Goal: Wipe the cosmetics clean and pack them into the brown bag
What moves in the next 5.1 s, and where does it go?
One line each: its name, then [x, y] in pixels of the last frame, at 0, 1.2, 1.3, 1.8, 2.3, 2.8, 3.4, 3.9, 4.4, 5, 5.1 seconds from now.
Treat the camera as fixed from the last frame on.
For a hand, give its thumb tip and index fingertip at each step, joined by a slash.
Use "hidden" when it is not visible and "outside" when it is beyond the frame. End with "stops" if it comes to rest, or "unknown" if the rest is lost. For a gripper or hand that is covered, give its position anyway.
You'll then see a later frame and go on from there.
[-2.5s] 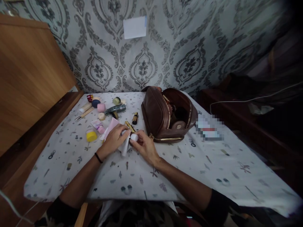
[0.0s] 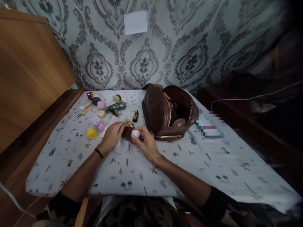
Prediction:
small reddish-brown bottle with white cap: [130, 132] [130, 135] [132, 136] [194, 101] [192, 106] [187, 114] [180, 123] hidden hidden [183, 118] [182, 117]
white wipe: [121, 145] [122, 144] [123, 145] [130, 148] [174, 141] [173, 141] hidden hidden hidden hidden hidden
left hand: [124, 125]/[127, 128] [125, 120]/[126, 127] [127, 122]/[129, 127] [135, 130]/[136, 136] [176, 142]/[173, 125] [175, 142]/[183, 134] [173, 146]/[181, 131] [172, 147]/[180, 133] [171, 146]/[180, 132] [170, 145]/[179, 128] [167, 144]/[176, 128]
right hand: [132, 135]/[135, 132] [134, 138]/[134, 130] [137, 139]/[137, 132] [197, 91]/[204, 89] [194, 90]/[203, 96] [185, 99]/[194, 105] [180, 119]/[188, 120] [181, 117]/[178, 118] [182, 119]/[181, 121] [190, 114]/[192, 121] [192, 125]/[200, 138]

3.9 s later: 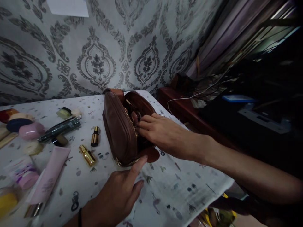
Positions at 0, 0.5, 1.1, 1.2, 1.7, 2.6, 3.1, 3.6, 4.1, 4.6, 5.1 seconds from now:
white wipe: hidden hidden hidden hidden [99, 190] [73, 184] [62, 177] [2, 192] [4, 200] [41, 201] [78, 194]
small jar with yellow lid: [7, 202] [7, 202] [7, 202] [7, 202] [7, 202] [7, 202] [7, 202] [24, 197] [43, 192] [63, 186] [87, 179]
left hand: [141, 181]/[148, 157] [140, 181]/[147, 156] [138, 180]/[145, 153] [135, 181]/[142, 154] [100, 171]/[103, 164] [80, 172]/[71, 190] [71, 168]/[63, 183] [9, 189]/[25, 167] [12, 198]/[16, 185] [59, 188]/[64, 178] [89, 183]/[92, 173]
right hand: [146, 135]/[142, 136] [146, 136]/[146, 140] [154, 144]/[158, 152] [160, 167]/[171, 181] [101, 220]/[107, 207] [94, 194]/[92, 188] [83, 206]/[100, 203] [73, 210]/[89, 207] [73, 215]/[91, 208] [81, 202]/[79, 187] [93, 186]/[82, 180]

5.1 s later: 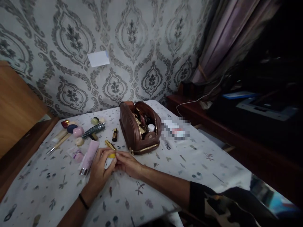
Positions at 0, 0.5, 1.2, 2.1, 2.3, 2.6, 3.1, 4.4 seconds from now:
white wipe: [108, 163] [107, 163] [100, 159] [105, 161] [105, 160] [104, 160] [107, 162] [104, 159]
small jar with yellow lid: [112, 156] [111, 159] [109, 163] [114, 159] [113, 161] [112, 162] [115, 158] [114, 158]
left hand: [114, 157]/[115, 152] [110, 156]/[113, 155] [103, 152]/[106, 154] [109, 154]/[111, 153] [107, 153]/[109, 154] [105, 151]/[107, 154] [110, 157]/[112, 149] [106, 151]/[110, 153]
right hand: [116, 154]/[110, 156] [112, 160]/[106, 157] [110, 164]/[111, 158] [112, 162]/[110, 158] [113, 162]/[112, 156] [113, 161]/[111, 156] [117, 151]/[110, 155] [117, 151]/[113, 157]

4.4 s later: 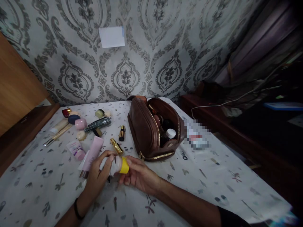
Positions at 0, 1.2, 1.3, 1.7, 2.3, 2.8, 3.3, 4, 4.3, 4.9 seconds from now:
small jar with yellow lid: [122, 165] [119, 168] [120, 167] [121, 159] [119, 164] [121, 161] [118, 160] [117, 172] [123, 160] [120, 170]
left hand: [113, 155]/[117, 157] [112, 154]/[112, 164] [111, 154]/[114, 160] [123, 168]/[116, 148] [116, 157]/[117, 157] [117, 159]/[119, 150] [120, 162]/[119, 149] [112, 155]/[114, 154] [120, 163]/[120, 149] [114, 157]/[116, 154]
right hand: [127, 159]/[121, 163] [126, 163]/[120, 162] [126, 162]/[121, 163] [130, 157]/[122, 162] [121, 171]/[120, 163] [124, 164]/[118, 163] [123, 162]/[119, 163] [120, 168]/[116, 160] [124, 156]/[120, 159] [121, 167]/[115, 161]

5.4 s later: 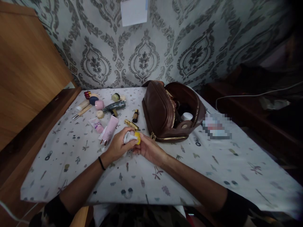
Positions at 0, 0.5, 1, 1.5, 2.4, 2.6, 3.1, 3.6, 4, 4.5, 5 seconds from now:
white wipe: [129, 137] [125, 139] [129, 137] [126, 142] [131, 143] [130, 142] [127, 143] hidden hidden hidden hidden
small jar with yellow lid: [137, 137] [134, 139] [137, 136] [137, 136] [138, 139] [137, 143] [139, 146] [217, 100] [194, 103] [181, 115] hidden
left hand: [137, 139]/[135, 131] [130, 131]/[132, 133] [137, 140]/[133, 129] [132, 134]/[134, 129] [137, 140]/[139, 133] [135, 138]/[136, 133] [131, 134]/[133, 130] [175, 133]/[189, 118] [169, 142]/[184, 133] [169, 146]/[187, 137] [166, 146]/[185, 138]
right hand: [138, 133]/[132, 135] [135, 139]/[134, 135] [140, 130]/[134, 139] [133, 144]/[134, 131] [133, 145]/[133, 136] [132, 147]/[131, 138] [134, 154]/[136, 141] [209, 102]/[206, 97] [188, 106]/[189, 98] [181, 121]/[178, 114] [174, 126]/[169, 120]

